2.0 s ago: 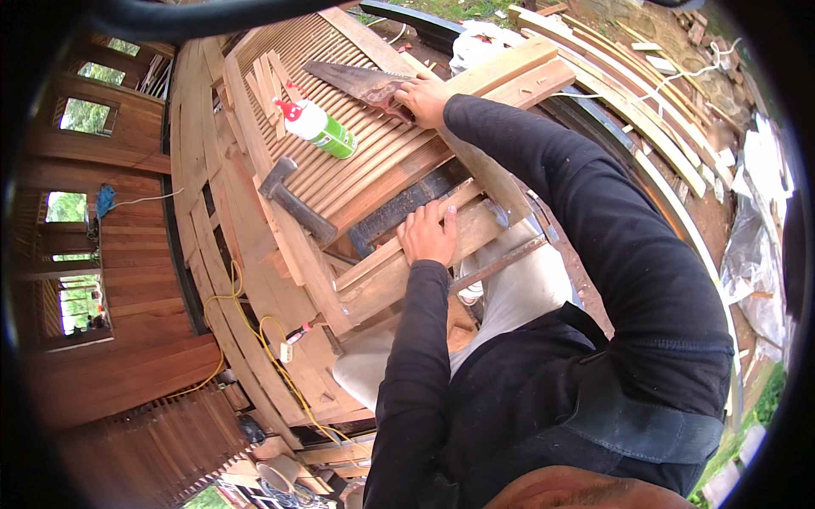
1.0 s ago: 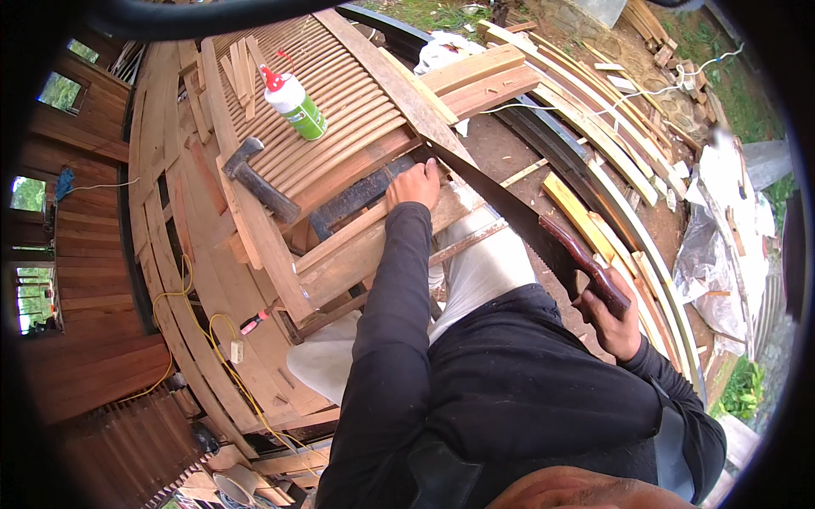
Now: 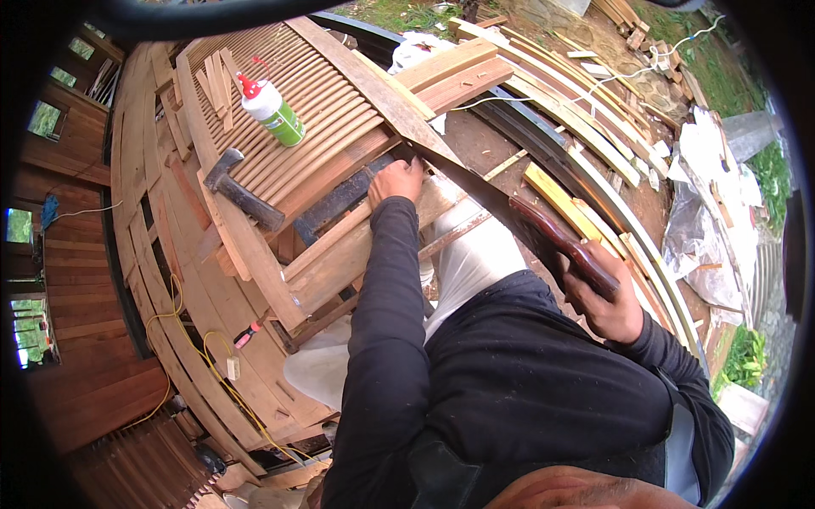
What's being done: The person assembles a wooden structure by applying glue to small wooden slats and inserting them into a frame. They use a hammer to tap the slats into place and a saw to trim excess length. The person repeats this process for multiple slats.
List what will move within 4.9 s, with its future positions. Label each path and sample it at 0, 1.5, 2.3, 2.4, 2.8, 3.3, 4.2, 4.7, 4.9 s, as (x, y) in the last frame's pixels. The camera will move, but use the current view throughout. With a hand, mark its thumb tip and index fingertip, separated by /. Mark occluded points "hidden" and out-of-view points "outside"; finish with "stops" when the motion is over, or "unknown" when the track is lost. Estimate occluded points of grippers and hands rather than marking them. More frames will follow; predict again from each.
hand saw with red-brown handle: (509, 213) (509, 219) (522, 232) (521, 229) (509, 219) (492, 211) (542, 141) (471, 112) (428, 104)
left hand: (418, 157)/(406, 171) (407, 156)/(398, 173) (407, 156)/(399, 173) (411, 155)/(404, 172) (413, 152)/(406, 169) (412, 157)/(406, 173) (416, 164)/(402, 160) (397, 158)/(390, 158) (419, 167)/(409, 166)
right hand: (571, 281)/(570, 272) (558, 284)/(553, 274) (573, 299)/(567, 291) (574, 299)/(568, 290) (563, 283)/(559, 278) (548, 277)/(544, 273) (590, 240)/(590, 228) (518, 186)/(513, 168) (479, 167)/(471, 144)

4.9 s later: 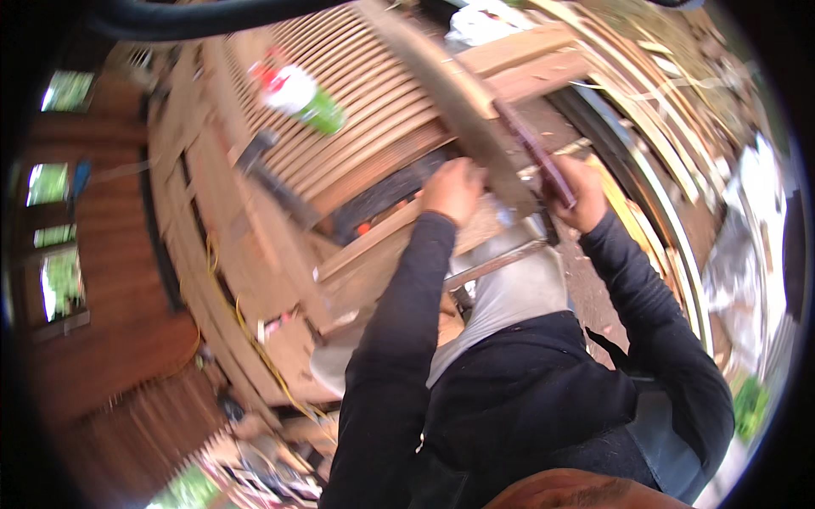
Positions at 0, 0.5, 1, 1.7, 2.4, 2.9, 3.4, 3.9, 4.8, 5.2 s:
hand saw with red-brown handle: (503, 112) (411, 64) (396, 70) stops
thin wooden slat: (395, 224) (400, 230) (398, 234) (401, 218) (409, 222) (404, 223) (393, 218) (398, 209) stops
left hand: (480, 171)/(468, 164) (503, 191)/(482, 181) (500, 183)/(482, 171) (513, 180)/(492, 171) (503, 188)/(490, 175) (481, 194)/(472, 177) (465, 184)/(450, 168) stops
right hand: (548, 191)/(544, 165) (439, 105)/(429, 83) (393, 203)/(378, 183) (345, 268)/(330, 250) (428, 204)/(402, 193) (545, 212)/(529, 186) (528, 202)/(508, 178) (520, 174)/(497, 161) (498, 100)/(484, 90) (366, 142)/(335, 143)

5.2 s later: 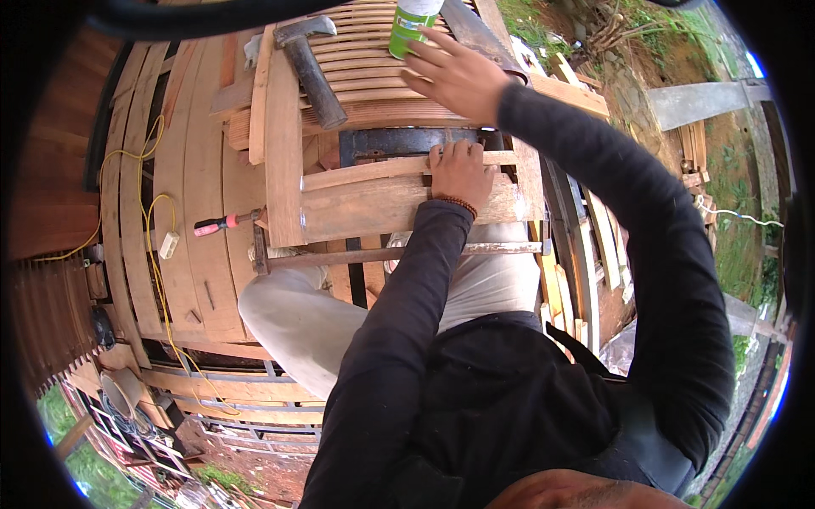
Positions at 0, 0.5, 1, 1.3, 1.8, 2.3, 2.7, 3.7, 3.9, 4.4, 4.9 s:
green and white glue bottle: (413, 25) (481, 31) (605, 145) (599, 113) (591, 115) (643, 198) (635, 205) (616, 155) (600, 138) (587, 124) (585, 120)
thin wooden slat: (405, 165) (417, 168) (409, 164) (410, 165) (410, 167) (349, 173) (469, 158) (398, 173) (403, 173) stops
left hand: (490, 168)/(478, 152) (502, 173)/(494, 156) (492, 166)/(487, 148) (492, 170)/(487, 153) (489, 174)/(484, 156) (494, 149)/(489, 158) (499, 148)/(493, 159) (479, 180)/(473, 162) (484, 180)/(479, 163) stops
right hand: (436, 84)/(406, 68) (478, 42)/(464, 16) (577, 167)/(599, 125) (588, 113)/(601, 98) (574, 113)/(587, 100) (638, 193)/(644, 188) (624, 199)/(629, 194) (598, 151)/(610, 141) (577, 136)/(592, 125) (569, 126)/(581, 113) (566, 120)/(580, 109)

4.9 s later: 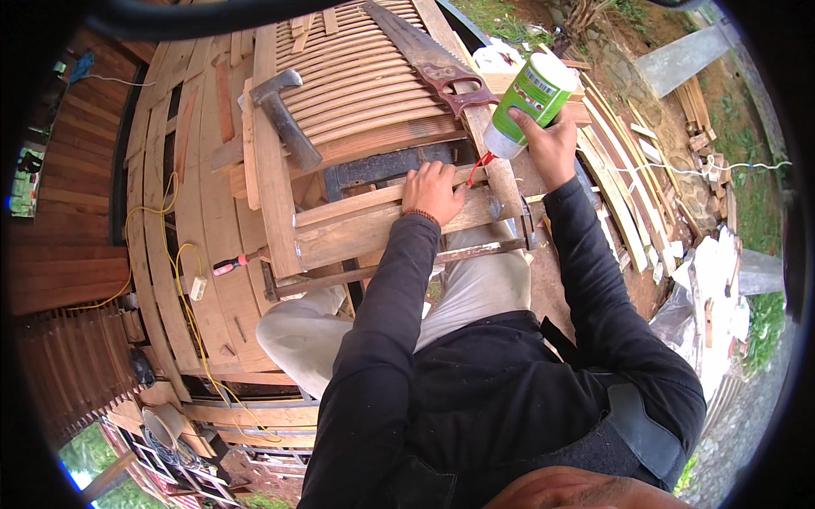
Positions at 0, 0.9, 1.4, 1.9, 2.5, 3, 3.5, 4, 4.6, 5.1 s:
green and white glue bottle: (528, 106) (581, 153) (588, 161) (590, 167) (583, 168) (588, 166) (586, 154) (433, 64) (402, 56) (402, 56)
thin wooden slat: (385, 196) (382, 196) (380, 190) (381, 199) (377, 207) (365, 205) (375, 201) (376, 204) (387, 201) (383, 202)
left hand: (464, 187)/(451, 177) (457, 185)/(447, 169) (450, 175)/(441, 159) (454, 191)/(446, 174) (454, 200)/(445, 183) (454, 194)/(440, 176) (459, 191)/(443, 179) (466, 192)/(451, 182) stops
right hand: (511, 111)/(524, 96) (583, 147)/(586, 142) (589, 157)/(590, 153) (593, 164)/(591, 157) (586, 167)/(585, 160) (586, 165)/(586, 158) (588, 149)/(587, 144) (423, 77)/(409, 62) (385, 118)/(380, 112) (490, 192)/(511, 173)

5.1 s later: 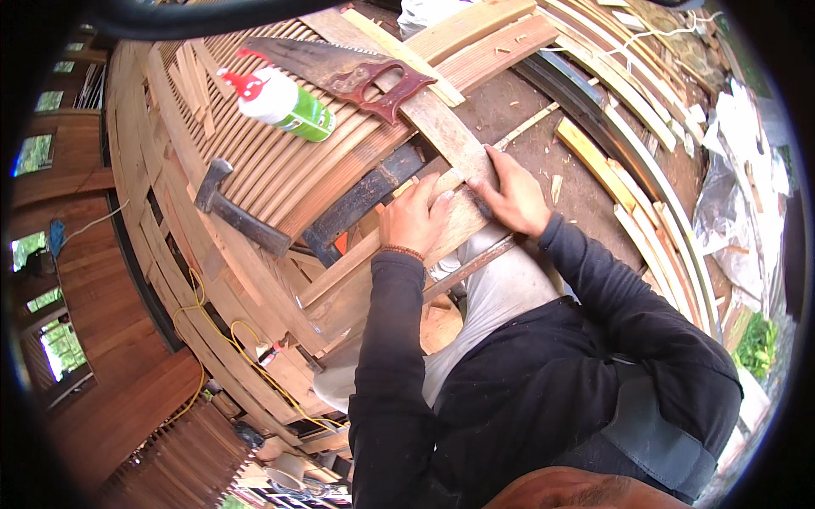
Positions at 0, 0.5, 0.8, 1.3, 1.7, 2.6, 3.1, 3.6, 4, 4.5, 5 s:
thin wooden slat: (368, 247) (367, 243) (368, 245) (361, 256) (361, 259) (358, 261) (359, 245) (357, 248) (360, 251) (319, 329) (319, 329)
left hand: (447, 195)/(431, 180) (443, 199)/(430, 182) (443, 197)/(428, 180) (444, 192)/(425, 177) (447, 191)/(433, 178) (449, 185)/(428, 184) (448, 193)/(427, 192) (448, 192)/(426, 195) (450, 188)/(428, 187) (394, 215)/(375, 198) (440, 355)/(431, 333)
right hand: (475, 180)/(490, 143) (458, 189)/(483, 150) (456, 188)/(483, 156) (452, 184)/(484, 156) (454, 184)/(487, 155) (452, 176)/(485, 156) (457, 185)/(488, 168) (454, 183)/(488, 163) (455, 179)/(488, 158) (494, 138)/(499, 124) (407, 152)/(401, 132)

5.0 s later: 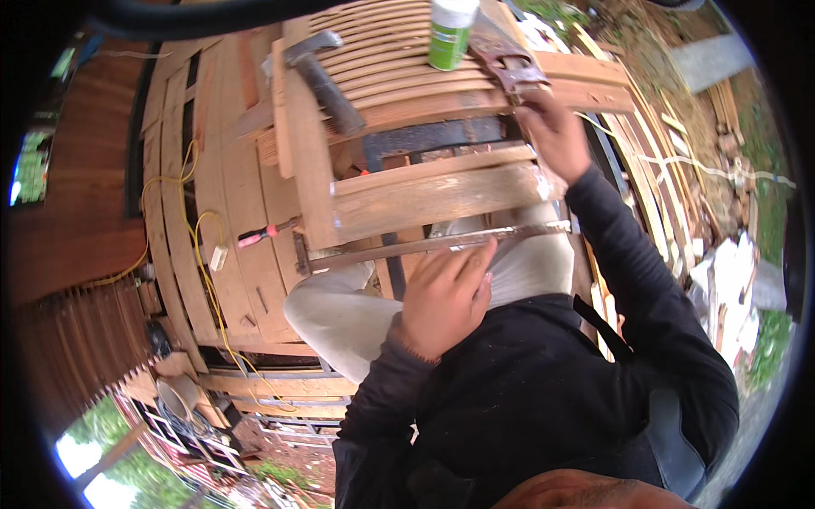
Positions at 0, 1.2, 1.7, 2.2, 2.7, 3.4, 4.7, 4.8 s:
metal hatchet hammer: (323, 84) (673, 212) (622, 201) (610, 190) (633, 198) (634, 172) (611, 149) (608, 151)
left hand: (488, 278)/(497, 247) (499, 163)/(491, 134) (506, 160)/(484, 151) stops
right hand: (516, 116)/(515, 101) (661, 204)/(663, 181) (596, 190)/(601, 176) (590, 181)/(593, 168) (610, 182)/(610, 172) (611, 157)/(608, 145) (586, 135)/(582, 124) (582, 136)/(576, 125)

